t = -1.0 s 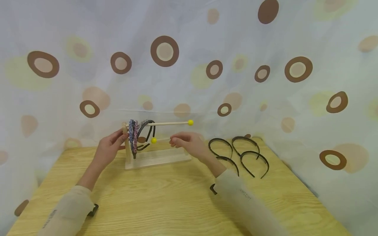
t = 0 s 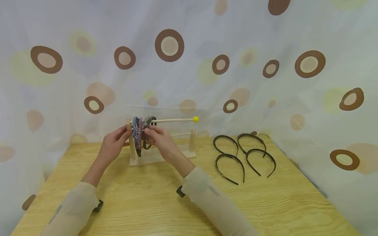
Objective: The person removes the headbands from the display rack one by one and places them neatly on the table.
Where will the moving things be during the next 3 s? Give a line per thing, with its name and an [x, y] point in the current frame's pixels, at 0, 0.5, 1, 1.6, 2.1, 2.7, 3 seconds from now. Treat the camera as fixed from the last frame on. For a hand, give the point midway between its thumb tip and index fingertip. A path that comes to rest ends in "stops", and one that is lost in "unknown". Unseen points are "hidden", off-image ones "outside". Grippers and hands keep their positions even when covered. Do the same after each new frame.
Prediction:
black toothed headband: [149, 132] [154, 132] [161, 128] [164, 124] [175, 125] [206, 120] [222, 124]
right hand: [151, 128] [158, 130] [165, 125] [173, 120] [186, 120] [224, 119] [239, 121]

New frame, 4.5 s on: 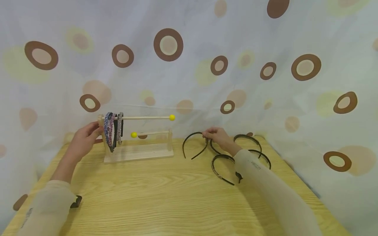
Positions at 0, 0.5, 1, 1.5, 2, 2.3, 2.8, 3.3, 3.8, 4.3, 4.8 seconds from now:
black toothed headband: [195, 144] [199, 150] stops
silver rhinestone headband: [120, 128] [120, 128] [120, 128] [120, 128] [120, 128] [120, 128] [120, 128] [119, 127] [124, 119] [135, 112] [153, 109]
right hand: [207, 133] [207, 139] [207, 140] [207, 136] [181, 128] [156, 126] [126, 130] [125, 133] [131, 128] [142, 120] [163, 115]

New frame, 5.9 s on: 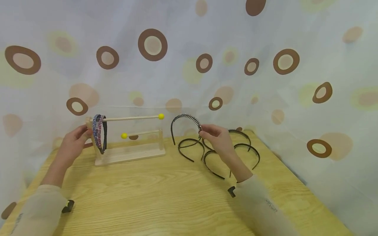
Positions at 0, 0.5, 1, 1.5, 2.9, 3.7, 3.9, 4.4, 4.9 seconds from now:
silver rhinestone headband: [186, 130] [188, 159] [189, 167] [188, 165] [184, 166] stops
pink rhinestone headband: [102, 134] [102, 134] [102, 134] [102, 134] [102, 134] [102, 133] [102, 132] [103, 131] [108, 124]
right hand: [203, 129] [203, 146] [202, 150] [203, 151] [156, 130] [109, 129] [108, 132] [105, 133] [114, 127]

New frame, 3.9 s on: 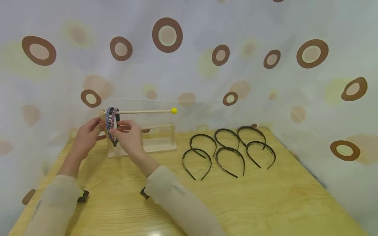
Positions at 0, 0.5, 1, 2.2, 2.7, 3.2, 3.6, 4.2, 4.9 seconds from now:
pink rhinestone headband: [115, 126] [116, 125] [121, 118] [154, 92] [174, 103] [181, 124] [176, 134] [174, 140] [176, 142]
wooden display rack with yellow ball tips: [141, 133] [140, 133] [141, 133] [140, 134] [131, 134] [121, 135] stops
left hand: [113, 119] [113, 119] [112, 120] [112, 120] [102, 122] [92, 125] stops
right hand: [121, 126] [119, 127] [127, 121] [169, 103] [193, 109] [200, 121] [193, 129] [190, 135] [192, 136]

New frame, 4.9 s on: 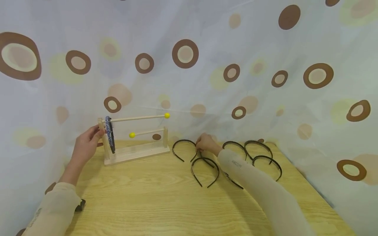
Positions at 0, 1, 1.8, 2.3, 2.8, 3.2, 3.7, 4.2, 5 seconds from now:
blue rhinestone headband: [110, 134] [110, 134] [110, 134] [109, 132] [111, 130] [113, 119] [137, 108] [148, 104] [173, 131]
right hand: [200, 145] [181, 134] [126, 146] [116, 140] [117, 138] [122, 128] [144, 119] [161, 116] [193, 138]

